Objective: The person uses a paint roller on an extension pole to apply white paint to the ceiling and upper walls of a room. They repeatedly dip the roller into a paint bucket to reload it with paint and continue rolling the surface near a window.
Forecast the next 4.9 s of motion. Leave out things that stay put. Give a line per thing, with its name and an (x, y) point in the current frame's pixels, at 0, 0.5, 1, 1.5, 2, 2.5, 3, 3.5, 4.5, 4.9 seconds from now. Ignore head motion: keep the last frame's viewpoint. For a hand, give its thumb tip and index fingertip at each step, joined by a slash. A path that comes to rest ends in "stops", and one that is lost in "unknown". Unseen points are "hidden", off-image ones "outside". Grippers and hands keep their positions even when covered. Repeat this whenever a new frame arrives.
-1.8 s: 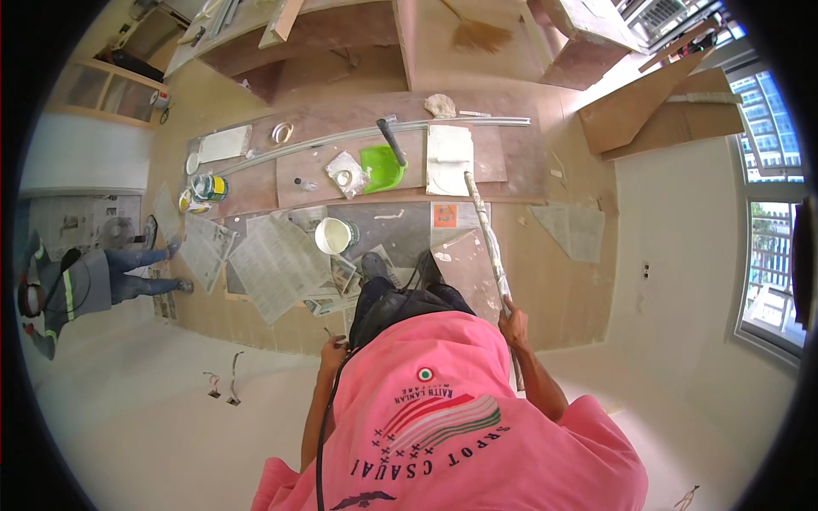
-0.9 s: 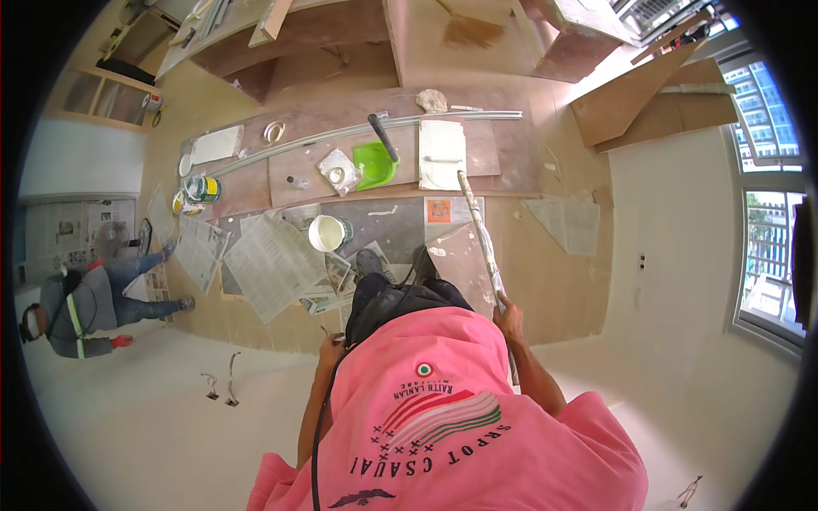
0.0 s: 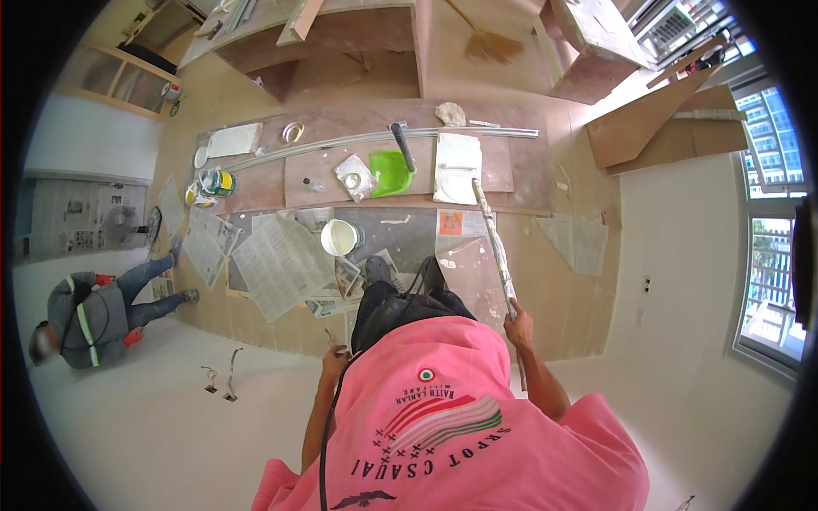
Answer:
paint roller on newspaper-wrapped extension pole: (497, 253) (498, 242) (499, 269) (496, 226) (497, 260) (512, 247) (675, 318) hidden hidden hidden
left hand: (348, 353)/(345, 346) (348, 352)/(345, 345) (348, 339)/(347, 332) (349, 359)/(346, 352) (346, 306)/(345, 297) (450, 190)/(456, 184) (582, 362)/(611, 334) (692, 459)/(728, 432) (572, 201)/(567, 196) (516, 179)/(516, 181)
right hand: (508, 313)/(513, 296) (507, 296)/(512, 280) (509, 326)/(513, 312) (508, 282)/(512, 266) (503, 337)/(508, 321) (428, 368)/(451, 356) (416, 393)/(448, 419) (560, 444)/(595, 477) unknown

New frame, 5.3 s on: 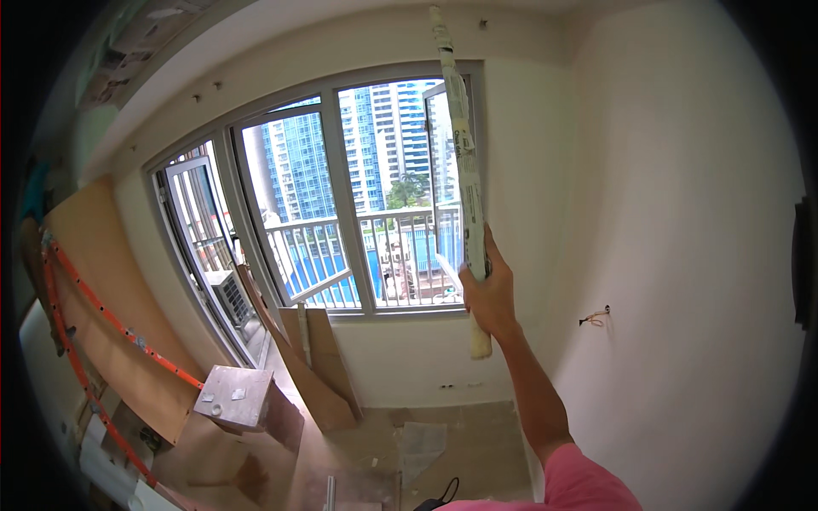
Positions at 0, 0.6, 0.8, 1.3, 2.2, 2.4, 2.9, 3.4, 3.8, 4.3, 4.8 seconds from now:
paint roller on newspaper-wrapped extension pole: (468, 172) (473, 166) (476, 153) (428, 174) (415, 178) (415, 151) (366, 157) (358, 204) (345, 161) (353, 182) (365, 242)
left hand: outside outside/(366, 509) outside/(369, 508) (376, 424)/(371, 416) (378, 509)/(372, 502) (376, 508)/(374, 504) outside/(361, 506) outside/(361, 510) outside/(353, 504) (359, 507)/(352, 500) (342, 311)/(337, 293)
right hand: (468, 269)/(486, 226) (486, 266)/(504, 218) (480, 234)/(492, 193) (435, 260)/(454, 212) (417, 277)/(442, 227) (414, 238)/(434, 195) (369, 229)/(389, 189) (365, 334)/(390, 277) (339, 240)/(366, 200) (353, 304)/(380, 252) (394, 423)/(409, 391)

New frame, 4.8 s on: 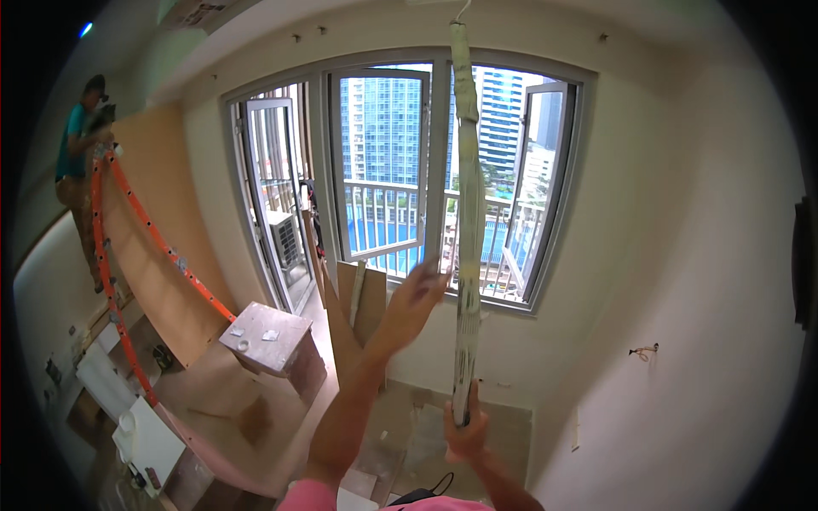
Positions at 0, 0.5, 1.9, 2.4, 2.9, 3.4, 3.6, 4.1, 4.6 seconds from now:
paint roller on newspaper-wrapped extension pole: (469, 217) (386, 259) (397, 230) (388, 140) (389, 106) (397, 89) (394, 93) (386, 96) (400, 94)
left hand: (440, 282)/(432, 261) (415, 300)/(410, 304) (395, 440)/(376, 436) (361, 235)/(347, 207) (369, 177)/(359, 154) (381, 147)/(371, 127) (376, 160)/(365, 138) (371, 168)/(359, 142) (385, 167)/(369, 144)
right hand: (449, 406)/(476, 377) (446, 447)/(451, 419) (451, 195)/(429, 193) (519, 443)/(527, 435) (519, 484)/(524, 481) (514, 478)/(518, 476) stops

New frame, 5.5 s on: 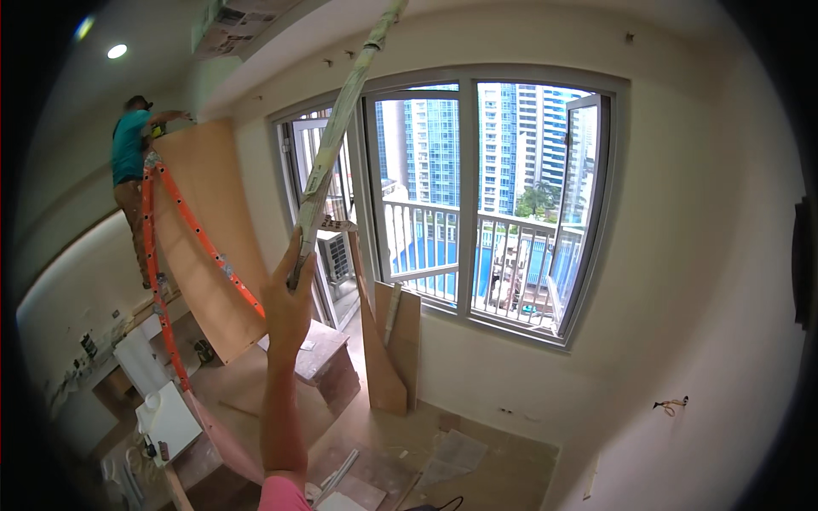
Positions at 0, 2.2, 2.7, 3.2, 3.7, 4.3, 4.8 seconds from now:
paint roller on newspaper-wrapped extension pole: (330, 147) (427, 356) (423, 389) (458, 465) (484, 490) (465, 475) (394, 462)
left hand: (315, 254)/(298, 225) (428, 436)/(427, 429) (448, 456)/(442, 453) outside outside outside outside
right hand: outside (416, 497)/(412, 479) (455, 500)/(457, 497) outside outside outside outside

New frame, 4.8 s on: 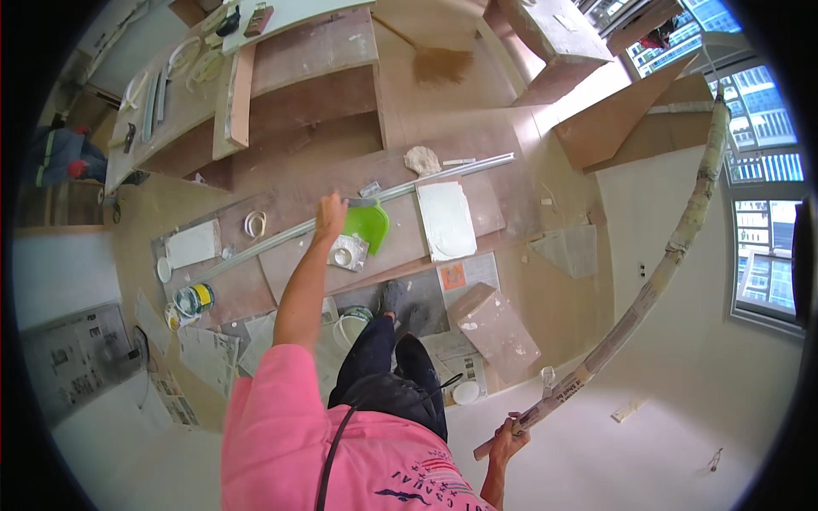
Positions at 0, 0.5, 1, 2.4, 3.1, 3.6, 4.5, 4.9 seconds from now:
paint roller on newspaper-wrapped extension pole: (665, 271) (651, 244) (645, 210) (686, 281) hidden hidden hidden hidden
green dustpan with dark upright handle: (367, 225) (311, 198) hidden (365, 110) hidden hidden hidden hidden
left hand: (346, 200)/(337, 198) (268, 193)/(263, 200) (313, 144)/(308, 144) (655, 194)/(653, 198) (784, 361)/(780, 358) unknown
right hand: (509, 419)/(510, 415) (530, 382)/(531, 378) (488, 355)/(488, 357) (513, 339)/(509, 346) (599, 383)/(607, 383) unknown

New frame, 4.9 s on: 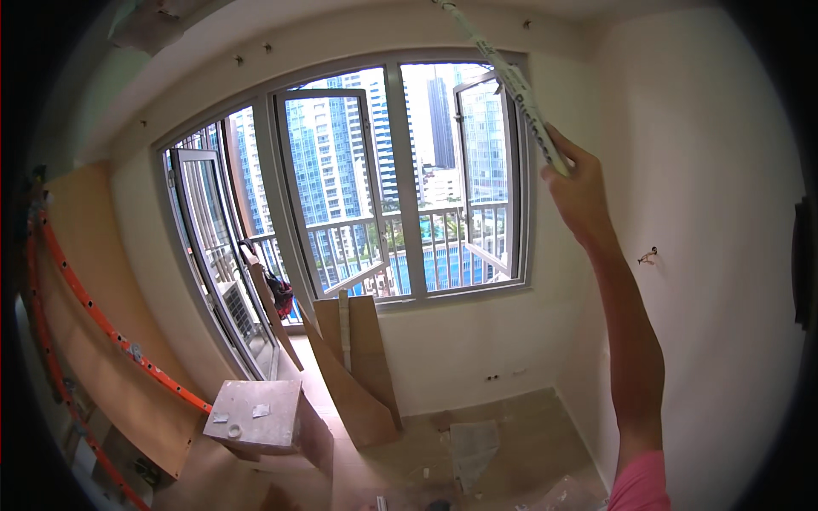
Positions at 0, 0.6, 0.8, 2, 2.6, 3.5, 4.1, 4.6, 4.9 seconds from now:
paint roller on newspaper-wrapped extension pole: (511, 79) (470, 71) (457, 67) (494, 45) (550, 58) (572, 146) (531, 101) (545, 90) (583, 96)
left hand: (380, 510)/(379, 509) (467, 179)/(462, 176) (477, 75)/(470, 77) (522, 60)/(512, 56) (583, 93)/(563, 84) (585, 150)/(559, 120) (537, 90)/(529, 83) (550, 77)/(546, 77) (582, 79)/(570, 71)
right hand: (549, 169)/(547, 128) (524, 142)/(529, 111) (493, 134)/(495, 103) (548, 131)/(539, 89) (615, 229)/(611, 159) (602, 273)/(606, 226) (553, 156)/(554, 134) (573, 144)/(572, 123) (617, 166)/(611, 140)

